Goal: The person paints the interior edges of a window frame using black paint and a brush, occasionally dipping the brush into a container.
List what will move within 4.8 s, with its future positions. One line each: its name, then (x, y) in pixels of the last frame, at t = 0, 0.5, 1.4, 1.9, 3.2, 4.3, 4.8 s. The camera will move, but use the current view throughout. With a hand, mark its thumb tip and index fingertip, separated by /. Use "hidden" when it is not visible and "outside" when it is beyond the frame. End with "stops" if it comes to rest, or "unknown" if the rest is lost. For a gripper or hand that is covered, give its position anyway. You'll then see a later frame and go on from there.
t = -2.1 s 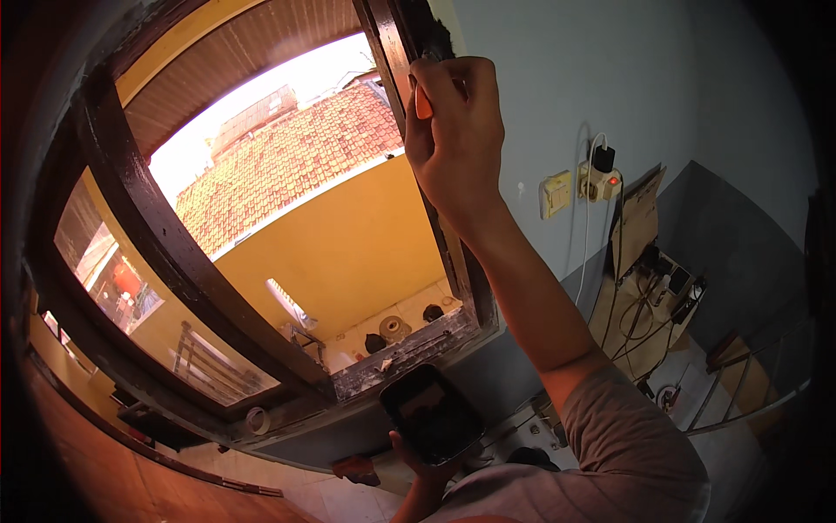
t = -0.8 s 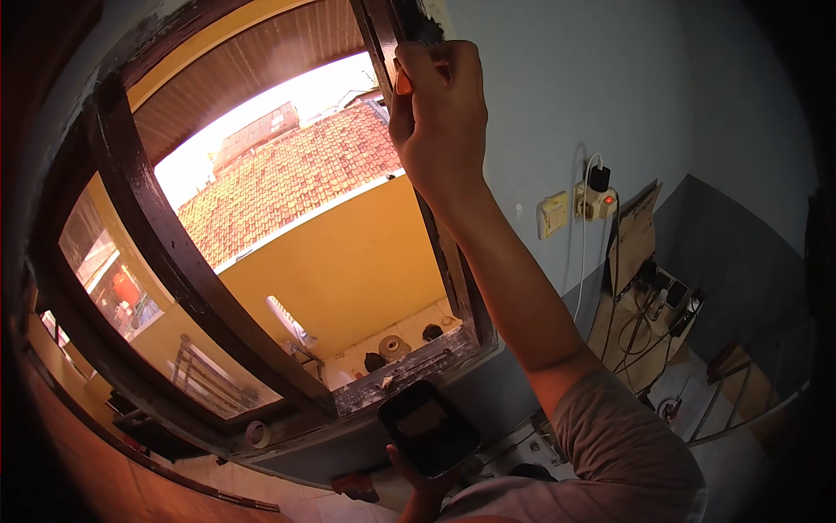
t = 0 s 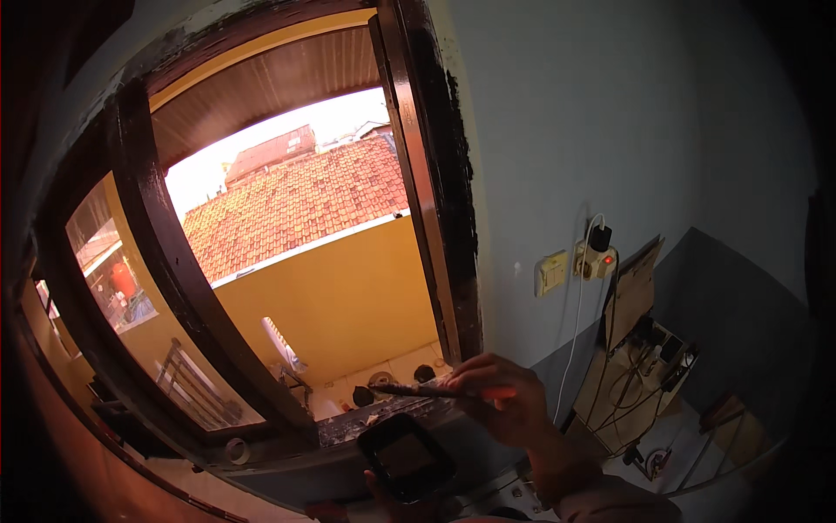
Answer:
paintbrush with orange-tipped handle: (441, 392) (461, 433) (459, 449) (450, 455) (459, 457) (447, 462) (446, 462)
black rectangular paint container: (406, 458) (417, 428) (412, 436) (404, 445) (416, 446) (405, 455) (403, 455)
strip of masking tape: (451, 46) (451, 46) (451, 46) (451, 46) (441, 15) outside outside
left hand: (365, 468)/(401, 442) (379, 450)/(407, 423) (372, 461)/(401, 420) (370, 469)/(390, 440) (423, 477)/(394, 454) (371, 478)/(394, 446) (366, 477)/(394, 443)
right hand: (456, 401)/(455, 382) (488, 468)/(467, 453) (556, 241)/(560, 223) (468, 80)/(465, 71) (472, 74)/(462, 66) (450, 55)/(451, 39) outside

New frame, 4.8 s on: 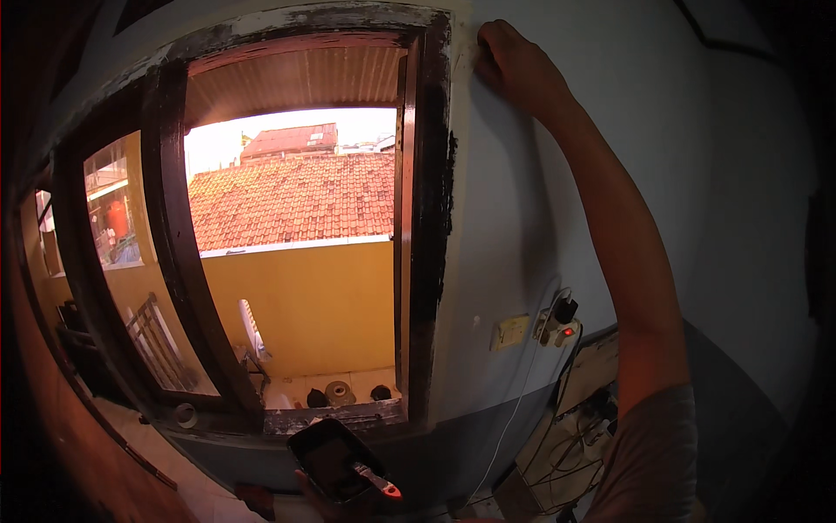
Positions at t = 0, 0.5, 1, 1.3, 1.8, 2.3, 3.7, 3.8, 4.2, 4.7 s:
paintbrush with orange-tipped handle: (374, 477) (369, 478) (366, 475) (365, 474) (362, 475) (364, 475) (362, 476) (364, 472) (377, 459) (378, 475)
black rectangular paint container: (336, 460) (334, 461) (332, 457) (331, 458) (328, 458) (329, 458) (329, 451) (333, 442) (345, 428) (344, 448)
strip of masking tape: (466, 42) (466, 39) (467, 17) (469, 13) (484, 10) (514, 11) (487, 458) hidden hidden hidden
left hand: (297, 470)/(331, 447) (291, 470)/(329, 447) (289, 472)/(318, 449) (289, 471)/(320, 450) (287, 470)/(321, 450) (291, 469)/(326, 449) (291, 462)/(316, 442) (285, 452)/(312, 432) (300, 440)/(326, 421) (304, 461)/(339, 435)
right hand: (479, 57)/(487, 41) (487, 13)/(498, 2) outside outside outside outside (500, 457)/(502, 452) (488, 483)/(491, 480) outside outside

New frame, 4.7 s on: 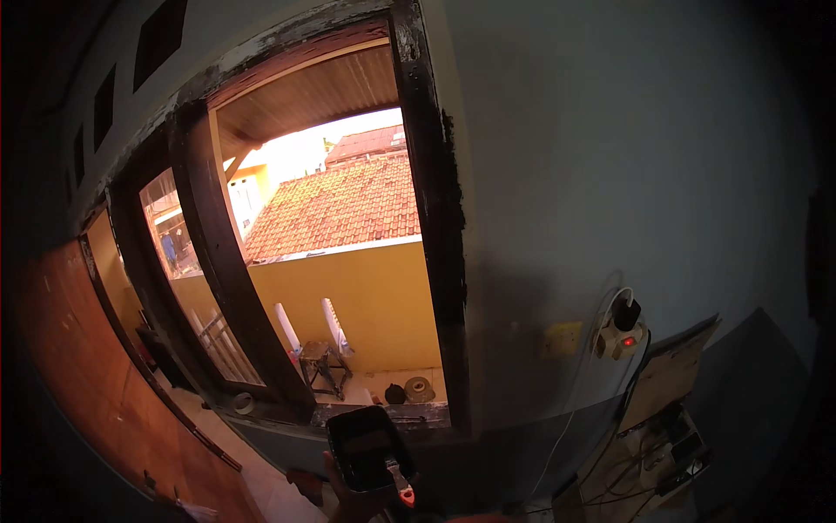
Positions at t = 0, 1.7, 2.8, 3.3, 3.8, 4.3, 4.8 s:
paintbrush with orange-tipped handle: (398, 480) (448, 495) (463, 474) (480, 498) (508, 490) (547, 447) (539, 445)
black rectangular paint container: (370, 448) (410, 463) (452, 489) (443, 472) (446, 468) (452, 472) (439, 468)
left hand: (327, 455)/(368, 436) (360, 466)/(405, 447) (395, 484)/(459, 470) (391, 466)/(444, 451) (396, 464)/(447, 448) (400, 471)/(451, 454) (387, 471)/(435, 451)
right hand: outside outside/(532, 522) (463, 479)/(466, 473) (485, 510)/(488, 491) (523, 492)/(534, 478) (567, 421)/(570, 424) (565, 417)/(567, 421)

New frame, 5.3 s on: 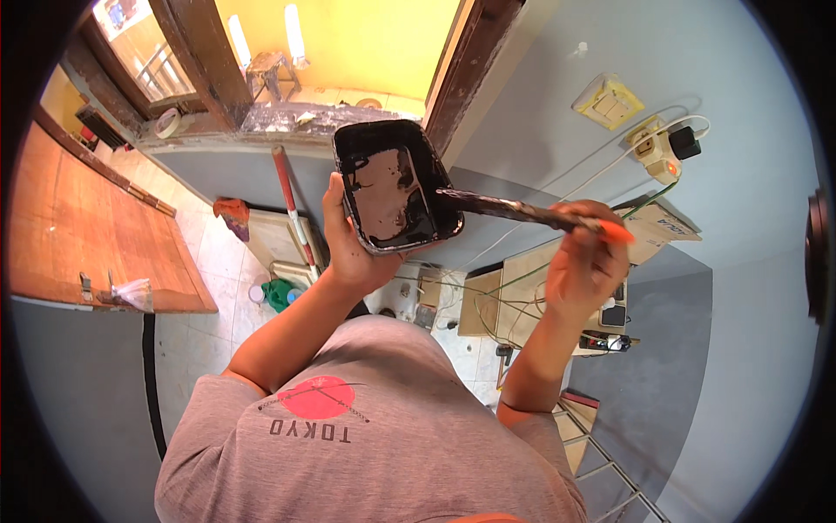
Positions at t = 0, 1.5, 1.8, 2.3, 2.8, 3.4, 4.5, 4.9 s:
paintbrush with orange-tipped handle: (536, 214) (507, 96) (600, 11) (520, 55) (508, 65) (519, 58) (523, 59) (532, 44)
black rectangular paint container: (396, 186) (313, 170) (305, 181) (304, 187) (304, 191) (309, 194) stops
left hand: (328, 174)/(406, 155) (249, 161)/(310, 145) (239, 177)/(302, 157) (244, 185)/(303, 165) (244, 186)/(304, 165) (248, 186)/(309, 167) (249, 192)/(312, 174) (248, 188)/(311, 174)
right hand: (579, 240)/(580, 220) (497, 131)/(511, 89) (596, 18)/(622, 4) (497, 104)/(508, 77) (482, 109)/(493, 85) (505, 87)/(528, 54) (488, 109)/(503, 62) (490, 99)/(520, 48)

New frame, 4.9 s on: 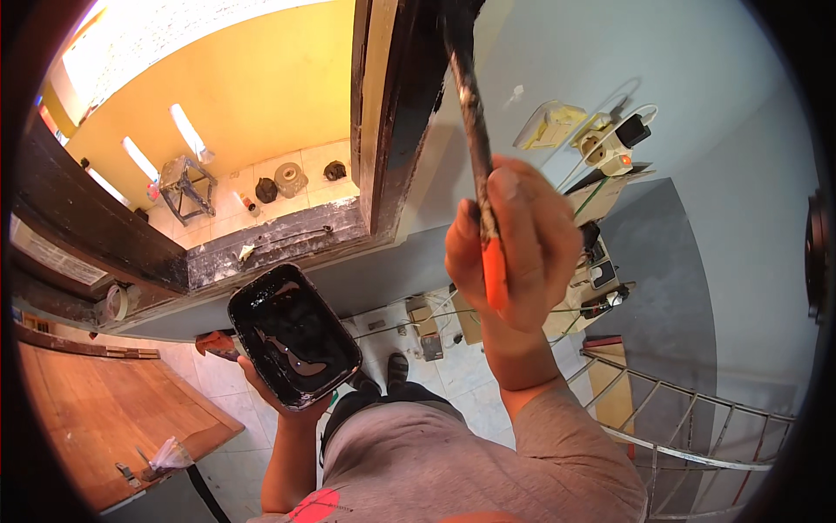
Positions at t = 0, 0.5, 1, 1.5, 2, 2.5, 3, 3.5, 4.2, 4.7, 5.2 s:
paintbrush with orange-tipped handle: (477, 144) (458, 184) (450, 206) (424, 261) (516, 179) (425, 253) (432, 225) (458, 208) (457, 205) (443, 227) (447, 222)
black rectangular paint container: (294, 335) (285, 332) (275, 335) (276, 350) (305, 370) (324, 392) (328, 403) (327, 406) (333, 403) stops
left hand: (236, 358)/(282, 310) (225, 346)/(277, 301) (217, 346)/(270, 304) (218, 368)/(263, 319) (254, 398)/(293, 347) (283, 424)/(310, 374) (286, 435)/(315, 384) (284, 440)/(308, 386) (290, 437)/(315, 385) stops
right hand: (446, 216)/(478, 182) (431, 232)/(475, 208) (435, 250)/(471, 223) (426, 293)/(419, 289) (512, 203)/(515, 195) (432, 271)/(427, 266) (441, 247)/(434, 243) (468, 226)/(463, 228) (456, 225)/(467, 215) (450, 249)/(466, 234) (447, 240)/(469, 226)

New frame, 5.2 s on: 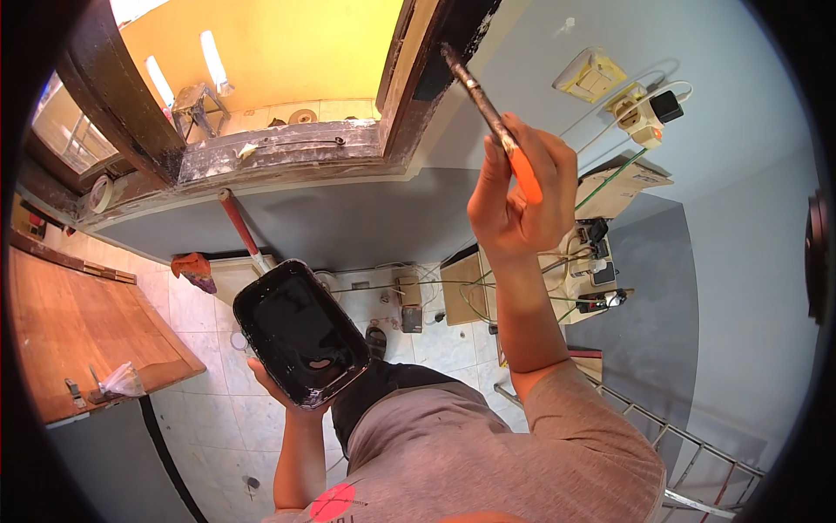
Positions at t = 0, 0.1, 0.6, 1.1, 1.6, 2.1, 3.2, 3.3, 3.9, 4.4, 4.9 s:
paintbrush with orange-tipped handle: (487, 114) (490, 121) (496, 114) (484, 129) (494, 105) (498, 116) (464, 127) (454, 144) (481, 112) (415, 197) (437, 169)
black rectangular paint container: (300, 333) (302, 335) (300, 331) (300, 331) (305, 328) (306, 326) (318, 337) (317, 338) (315, 335) (313, 334) (321, 333)
left hand: (244, 360)/(288, 307) (248, 360)/(295, 310) (243, 357)/(287, 306) (243, 358)/(293, 305) (248, 354)/(296, 306) (249, 352)/(295, 302) (258, 363)/(301, 315) (258, 364)/(300, 317) (255, 363)/(301, 315) (255, 362)/(298, 316) (262, 360)/(311, 314)
right hand: (481, 137)/(512, 119) (490, 135)/(514, 120) (507, 125)/(517, 118) (486, 129)/(506, 118) (504, 116)/(522, 110) (500, 119)/(517, 108) (464, 162)/(466, 144) (455, 174)/(456, 158) (479, 147)/(485, 128) (421, 221)/(419, 203) (437, 197)/(436, 181)

